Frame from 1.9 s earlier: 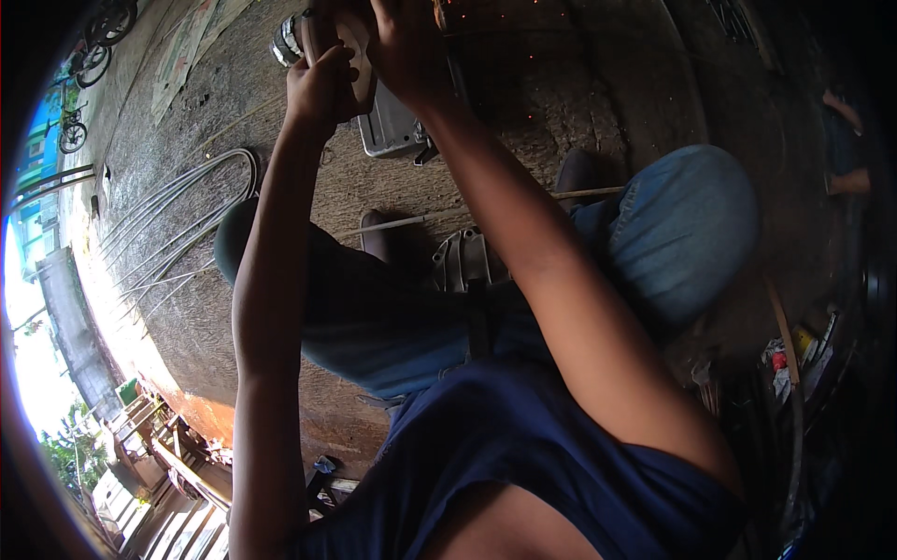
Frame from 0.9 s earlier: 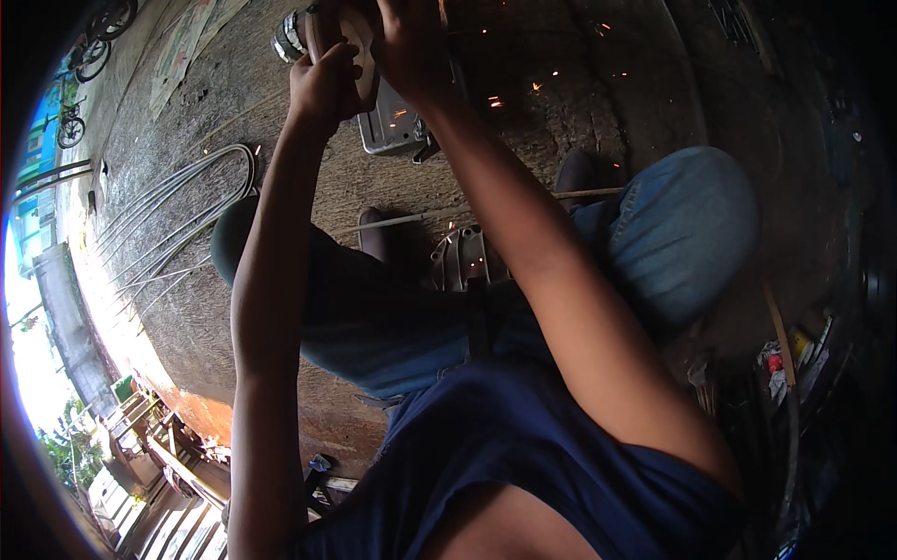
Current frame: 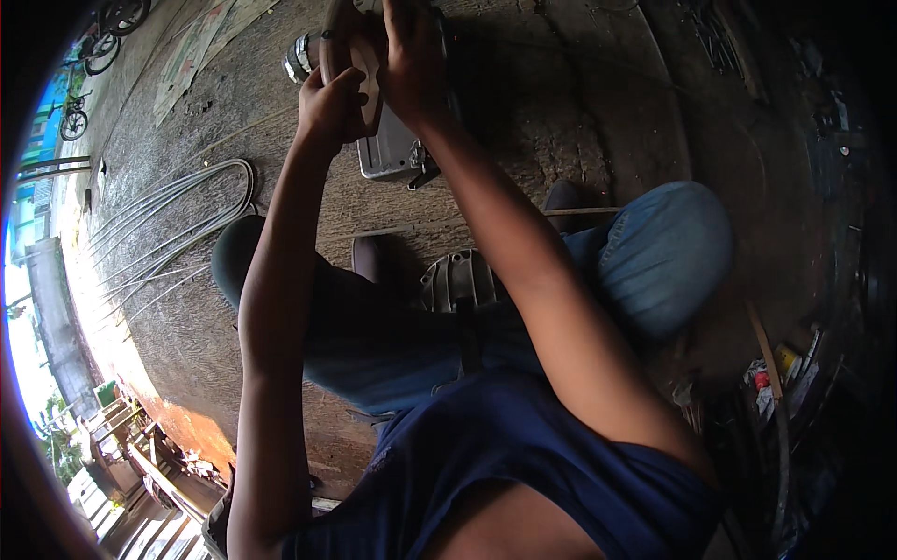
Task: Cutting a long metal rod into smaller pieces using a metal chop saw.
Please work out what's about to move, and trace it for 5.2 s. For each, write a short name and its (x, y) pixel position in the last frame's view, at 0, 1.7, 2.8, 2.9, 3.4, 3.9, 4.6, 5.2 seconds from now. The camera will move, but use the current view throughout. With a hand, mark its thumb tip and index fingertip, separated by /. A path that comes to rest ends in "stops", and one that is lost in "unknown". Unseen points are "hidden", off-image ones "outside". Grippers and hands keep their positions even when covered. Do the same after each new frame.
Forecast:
metal chop saw with red blade guard: (367, 63) (384, 24) (396, 14) (396, 14) (400, 7) (400, 9) stops
long bent metal rod: (580, 211) (526, 48) (532, 20) (530, 24) (524, 30) (520, 37) (515, 44) (517, 47)
left hand: (359, 72)/(353, 69) outside outside outside outside outside outside outside
right hand: (364, 30)/outside (537, 54)/(542, 47) (557, 27)/(563, 29) (551, 30)/(558, 32) (539, 34)/(550, 37) (531, 41)/(547, 46) (528, 47)/(546, 52) (528, 50)/(548, 55)

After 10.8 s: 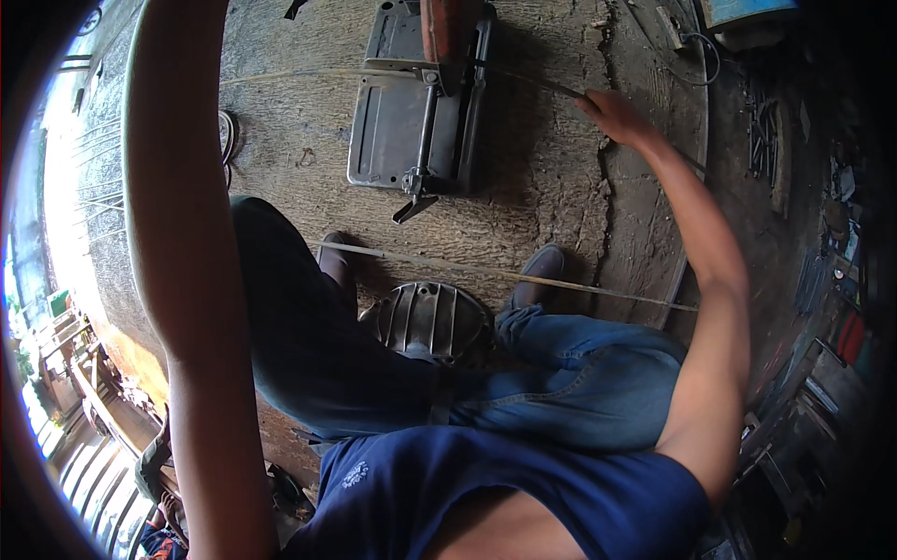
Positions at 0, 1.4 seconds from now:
long bent metal rod: (563, 90) (607, 107)
right hand: (576, 99)/(596, 111) (454, 202)/(454, 218)

